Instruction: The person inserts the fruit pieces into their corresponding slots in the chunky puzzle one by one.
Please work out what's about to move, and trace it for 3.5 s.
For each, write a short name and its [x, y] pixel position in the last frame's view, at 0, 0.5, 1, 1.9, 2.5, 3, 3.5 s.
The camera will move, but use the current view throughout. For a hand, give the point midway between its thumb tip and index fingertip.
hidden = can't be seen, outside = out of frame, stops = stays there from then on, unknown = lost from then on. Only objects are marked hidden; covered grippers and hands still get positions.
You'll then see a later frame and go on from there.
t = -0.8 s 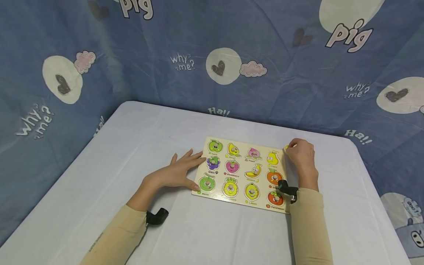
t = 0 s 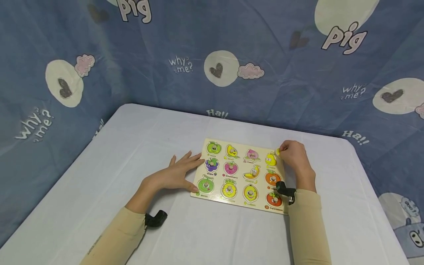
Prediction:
yellow pear puzzle piece: [279, 153] [275, 156] [273, 157] [272, 158] [271, 159] [271, 159] hidden
right hand: [275, 152] [270, 155] [268, 158] [264, 160] stops

